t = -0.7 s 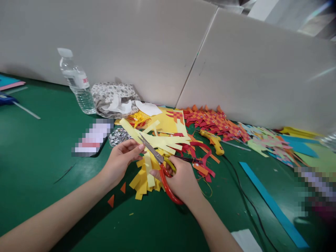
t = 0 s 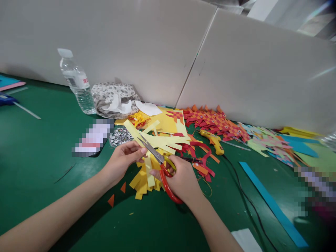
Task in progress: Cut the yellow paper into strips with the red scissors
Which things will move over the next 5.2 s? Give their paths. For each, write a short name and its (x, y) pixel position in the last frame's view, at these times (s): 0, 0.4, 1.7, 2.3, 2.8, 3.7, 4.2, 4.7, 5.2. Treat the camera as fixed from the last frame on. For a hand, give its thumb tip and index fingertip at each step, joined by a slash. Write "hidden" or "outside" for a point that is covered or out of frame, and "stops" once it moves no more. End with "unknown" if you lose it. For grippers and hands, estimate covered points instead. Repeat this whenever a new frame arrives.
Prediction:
pale yellow paper strip: (140, 140) (139, 139) (140, 143) (143, 145) stops

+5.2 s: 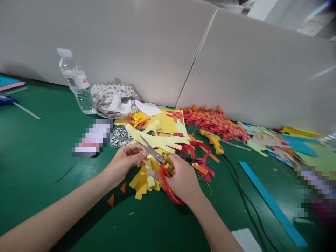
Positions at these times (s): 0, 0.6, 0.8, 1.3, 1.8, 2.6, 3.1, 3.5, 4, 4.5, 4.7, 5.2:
left hand: (149, 153)/(148, 152) (149, 152)/(148, 153) (149, 152)/(148, 153) (148, 151)/(147, 148) (141, 143)/(139, 145) (141, 143)/(138, 146) (142, 145)/(140, 146) (143, 145)/(139, 147) (144, 146)/(140, 148) stops
right hand: (156, 170)/(166, 168) (155, 170)/(171, 171) stops

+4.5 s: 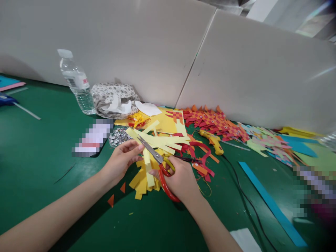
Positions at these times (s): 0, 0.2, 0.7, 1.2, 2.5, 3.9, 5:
red-handled scissors: (161, 162) (160, 162) (160, 161) (161, 161) (175, 155) (161, 162) (161, 161)
pale yellow paper strip: (144, 148) (145, 148) (145, 148) (147, 149) (152, 149) (137, 136) (138, 137)
left hand: (144, 146)/(141, 148) (144, 147)/(142, 148) (145, 148)/(142, 150) (149, 153)/(145, 154) (155, 162)/(152, 162) (143, 145)/(140, 146) (143, 147)/(142, 149)
right hand: (154, 170)/(171, 172) (154, 170)/(171, 172) (154, 169)/(170, 172) (155, 169)/(169, 171) (157, 165)/(168, 162) (154, 171)/(167, 169) (155, 169)/(168, 171)

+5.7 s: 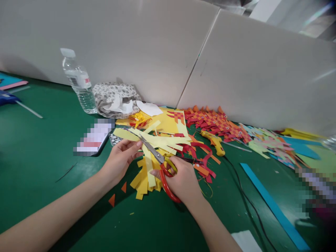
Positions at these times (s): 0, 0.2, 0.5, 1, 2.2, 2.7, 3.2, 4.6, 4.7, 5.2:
red-handled scissors: (162, 162) (162, 162) (162, 162) (163, 162) (175, 157) (171, 159) hidden (179, 154) (179, 154) (189, 156)
pale yellow paper strip: (137, 139) (137, 140) (137, 140) (143, 144) (153, 162) (151, 165) (150, 167) (155, 166) (155, 166) (158, 173)
left hand: (142, 142)/(139, 144) (143, 144)/(141, 143) (143, 144)/(141, 144) (145, 148)/(144, 145) (155, 157)/(152, 160) (148, 148)/(148, 152) (149, 152)/(150, 156) (142, 141)/(144, 137) (145, 144)/(149, 139) (157, 176)/(161, 165)
right hand: (156, 170)/(171, 172) (156, 171)/(171, 172) (156, 171)/(170, 173) (157, 171)/(171, 173) (155, 175)/(168, 167) (154, 180)/(166, 170) unknown

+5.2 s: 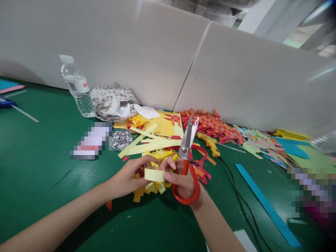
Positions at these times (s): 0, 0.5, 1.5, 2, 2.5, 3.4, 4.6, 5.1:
red-handled scissors: (184, 157) (185, 153) (189, 151) (189, 152) (193, 150) (194, 151) (190, 151) (189, 153)
pale yellow paper strip: (155, 175) (153, 163) (154, 157) (154, 157) (157, 153) (158, 153) (156, 154) (156, 150)
left hand: (154, 178)/(158, 167) (145, 156)/(135, 165) (148, 157)/(140, 154) (150, 157)/(144, 149) (145, 151)/(143, 151) (146, 152)/(143, 153) (143, 150)/(141, 146) (146, 151)/(144, 146)
right hand: (166, 173)/(174, 170) (167, 161)/(175, 159) (168, 159)/(180, 157) (166, 158)/(179, 156) (171, 155)/(183, 155) (174, 153)/(184, 156) (169, 158)/(181, 156) (168, 159)/(178, 157)

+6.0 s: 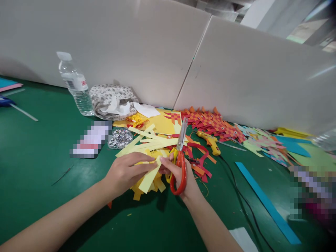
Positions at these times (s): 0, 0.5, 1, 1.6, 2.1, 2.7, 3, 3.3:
red-handled scissors: (179, 153) (187, 152) (188, 151) (188, 151) (182, 154) (162, 160) (159, 163) (159, 163)
pale yellow paper strip: (151, 175) (157, 167) (158, 168) (160, 168) (156, 178) (148, 160) stops
left hand: (147, 168)/(156, 168) (156, 174)/(153, 174) (157, 179)/(153, 176) (158, 182)/(156, 177) (157, 177)/(154, 175) (145, 150)/(142, 151) stops
right hand: (163, 155)/(170, 160) (166, 155)/(176, 157) (168, 154)/(177, 156) (167, 156)/(176, 157) (161, 160)/(173, 159) (155, 169)/(165, 165) (152, 173)/(164, 169) (151, 174)/(164, 171)

